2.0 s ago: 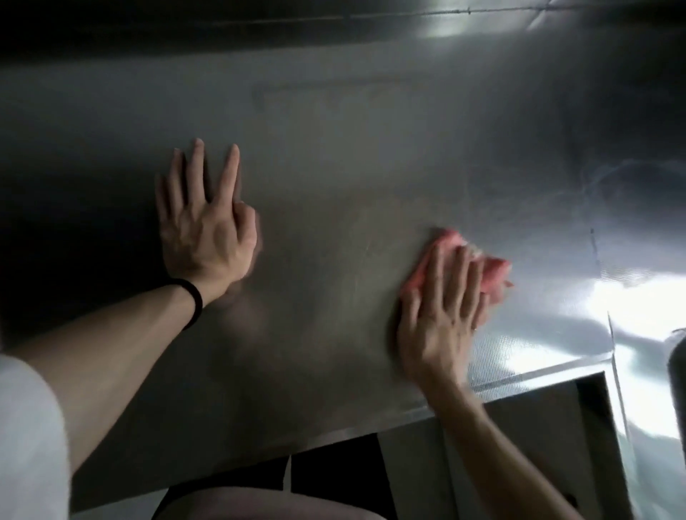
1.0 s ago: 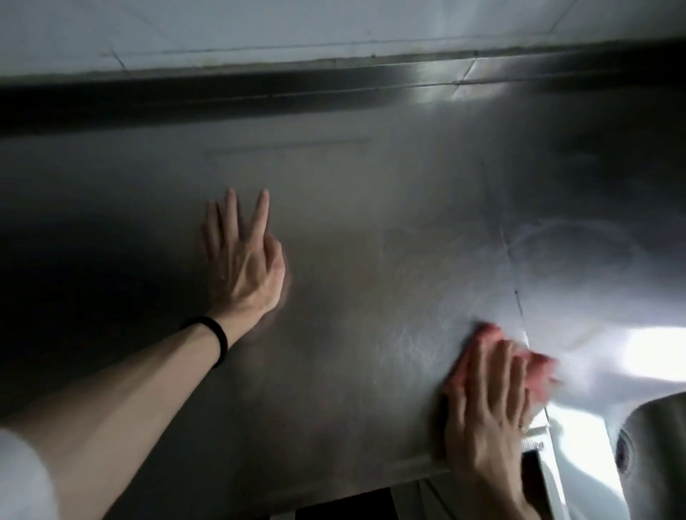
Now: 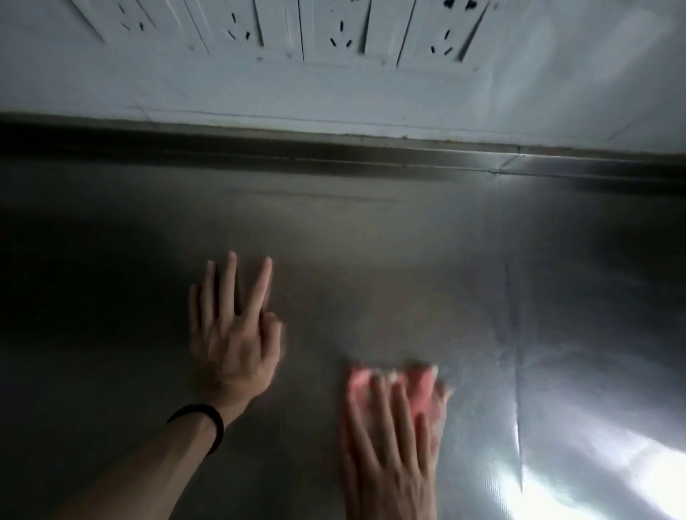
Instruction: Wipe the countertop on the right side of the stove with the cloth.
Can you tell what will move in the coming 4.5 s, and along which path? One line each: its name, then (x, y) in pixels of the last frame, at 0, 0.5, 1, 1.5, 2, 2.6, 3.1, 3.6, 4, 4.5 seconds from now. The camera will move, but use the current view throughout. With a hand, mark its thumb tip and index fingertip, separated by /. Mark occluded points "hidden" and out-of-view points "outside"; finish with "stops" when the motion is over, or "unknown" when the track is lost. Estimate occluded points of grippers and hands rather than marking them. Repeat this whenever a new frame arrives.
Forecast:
pink and white cloth: (392, 413) (422, 241) (417, 416) (481, 307) (494, 470) (537, 317) outside outside (417, 501) outside
left hand: (263, 316)/(259, 261) (264, 316)/(260, 260) (267, 315)/(261, 262) (347, 309)/(345, 252) (399, 318)/(402, 266) (397, 316)/(404, 266) (398, 319)/(401, 268) stops
right hand: (343, 443)/(347, 393) (383, 257)/(391, 213) (367, 446)/(376, 393) (437, 318)/(445, 277) (441, 483)/(463, 434) (489, 321)/(507, 282) outside/(448, 518) (510, 513)/(557, 485) (358, 509)/(393, 463) (652, 500)/outside

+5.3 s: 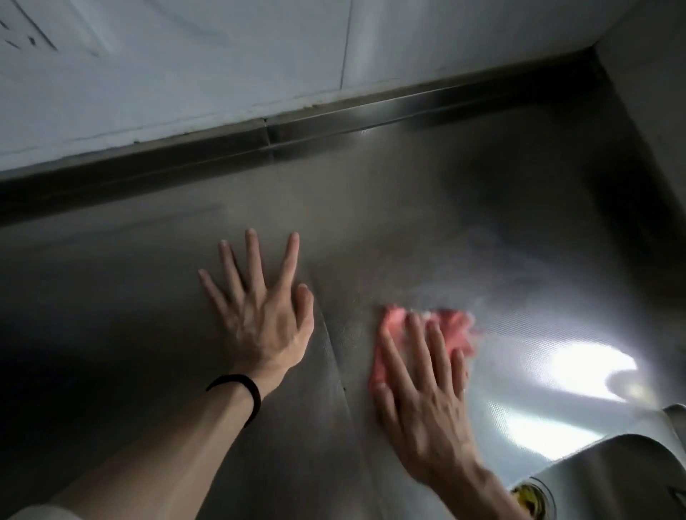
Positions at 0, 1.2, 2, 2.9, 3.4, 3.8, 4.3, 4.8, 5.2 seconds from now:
pink and white cloth: (420, 352) (425, 189) (498, 419) (441, 476) (678, 329) (465, 370) (586, 257) (560, 256) (515, 248)
left hand: (303, 290)/(290, 237) (298, 287)/(287, 237) (299, 288)/(287, 239) (379, 319)/(392, 269) (379, 319)/(391, 266) (386, 321)/(391, 268) stops
right hand: (380, 382)/(385, 328) (387, 205)/(390, 168) (455, 449)/(457, 393) (384, 516)/(403, 449) (650, 326)/(679, 300) (424, 405)/(428, 353) (549, 261)/(571, 225) (524, 271)/(535, 231) (477, 262)/(494, 219)

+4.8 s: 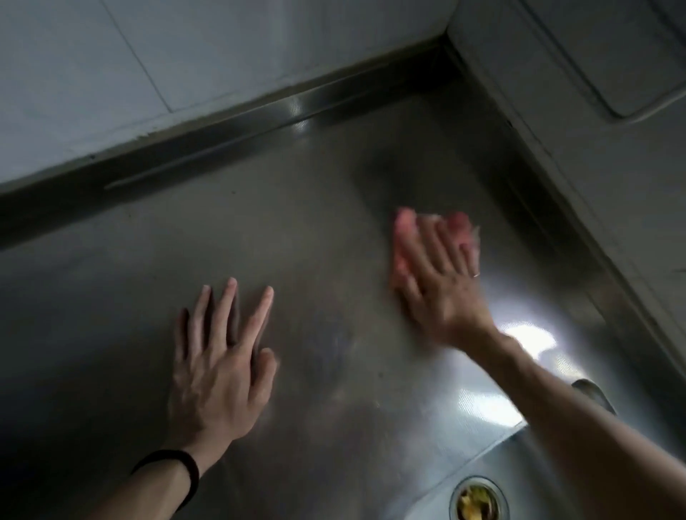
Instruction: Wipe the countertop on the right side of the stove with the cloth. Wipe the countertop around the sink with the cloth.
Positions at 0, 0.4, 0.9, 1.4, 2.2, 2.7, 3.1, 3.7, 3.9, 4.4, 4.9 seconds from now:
pink and white cloth: (435, 249) (388, 248) (458, 140) (281, 208) (322, 372) (516, 314) (408, 428) (443, 470) (455, 453) outside outside
left hand: (261, 350)/(260, 292) (261, 351)/(261, 294) (264, 352)/(259, 295) (264, 354)/(259, 300) (262, 352)/(261, 291) (260, 349)/(260, 290) (261, 346)/(261, 290) (286, 493)/(328, 429) (301, 509)/(342, 453) stops
right hand: (403, 270)/(411, 227) (353, 269)/(364, 222) (432, 141)/(446, 117) (259, 246)/(248, 199) (277, 412)/(287, 355) (493, 318)/(515, 281) (364, 438)/(399, 390) (411, 473)/(462, 443) (421, 461)/(473, 445) outside outside

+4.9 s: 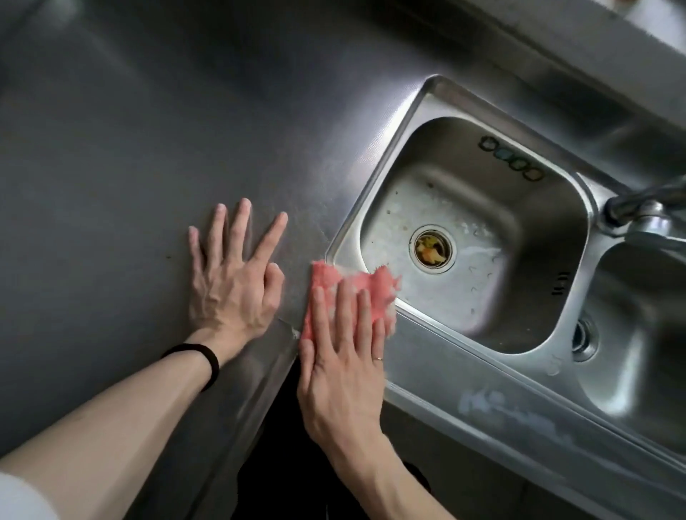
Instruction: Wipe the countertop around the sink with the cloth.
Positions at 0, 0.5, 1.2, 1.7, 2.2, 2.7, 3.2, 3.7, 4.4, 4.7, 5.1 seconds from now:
pink and white cloth: (349, 305) (487, 410) (504, 397) (670, 492) (517, 417) (653, 474) (557, 450) outside outside outside outside
left hand: (269, 266)/(277, 214) (333, 298)/(349, 242) (456, 352)/(451, 322) (454, 350)/(448, 326) (452, 349)/(447, 326) (452, 351)/(447, 328) (453, 354)/(448, 330) (456, 353)/(443, 326) outside/(676, 433) (668, 467)/(652, 442) (671, 467)/(651, 441)
right hand: (309, 341)/(326, 290) (454, 449)/(468, 397) (461, 418)/(478, 372) (635, 508)/(643, 461) (477, 437)/(498, 392) (608, 453)/(641, 429) (507, 455)/(544, 423) (652, 492)/(682, 463) outside outside outside

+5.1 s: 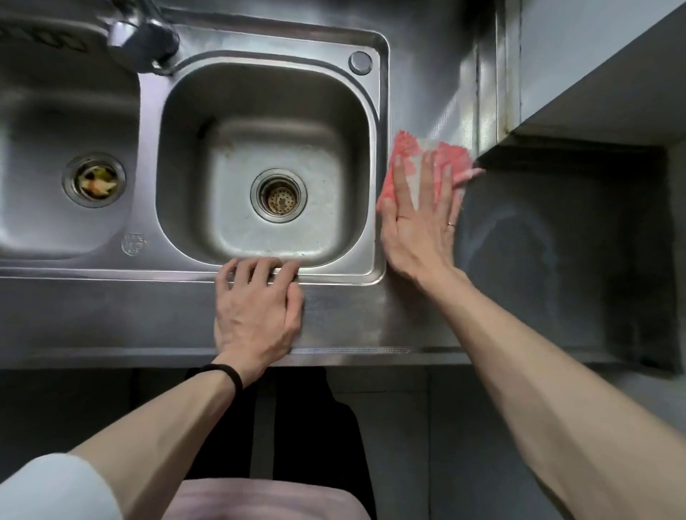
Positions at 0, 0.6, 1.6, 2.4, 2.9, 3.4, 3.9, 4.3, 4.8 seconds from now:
pink and white cloth: (427, 177) (462, 229) (528, 192) (597, 230) (363, 307) (608, 307) (362, 322) (569, 290) (585, 204)
right hand: (390, 199)/(402, 158) (428, 250)/(439, 208) (492, 210)/(505, 172) (564, 243)/(589, 220) (326, 340)/(343, 286) (575, 343)/(580, 332) (326, 352)/(342, 306) (538, 297)/(559, 272) (550, 197)/(579, 183)

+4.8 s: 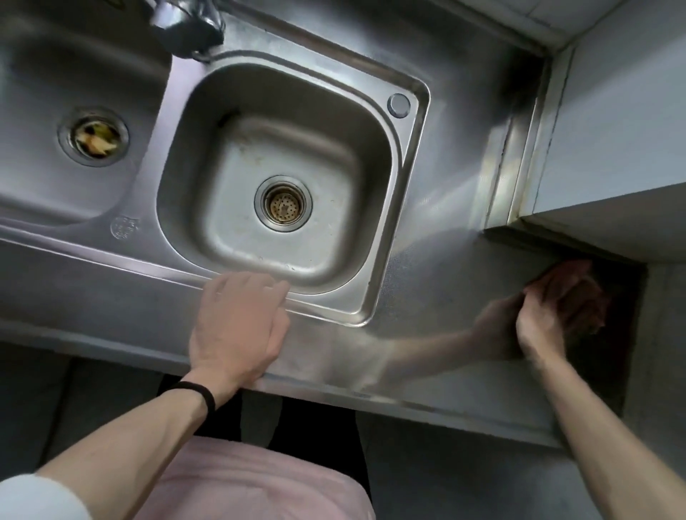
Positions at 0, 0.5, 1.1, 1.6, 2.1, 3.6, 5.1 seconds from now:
pink and white cloth: (568, 296) (364, 350) (472, 90) (455, 109) (315, 8) (217, 334) (118, 212)
left hand: (273, 308)/(278, 288) (275, 312)/(274, 292) (278, 311)/(276, 292) (278, 315)/(276, 294) (281, 320)/(277, 294) (131, 266)/(133, 229) (55, 244)/(67, 232)
right hand: (540, 282)/(567, 274) (350, 390)/(334, 347) (441, 91)/(458, 56) (421, 124)/(435, 85) (281, 36)/outside (164, 399)/(188, 325) (91, 237)/(115, 184)

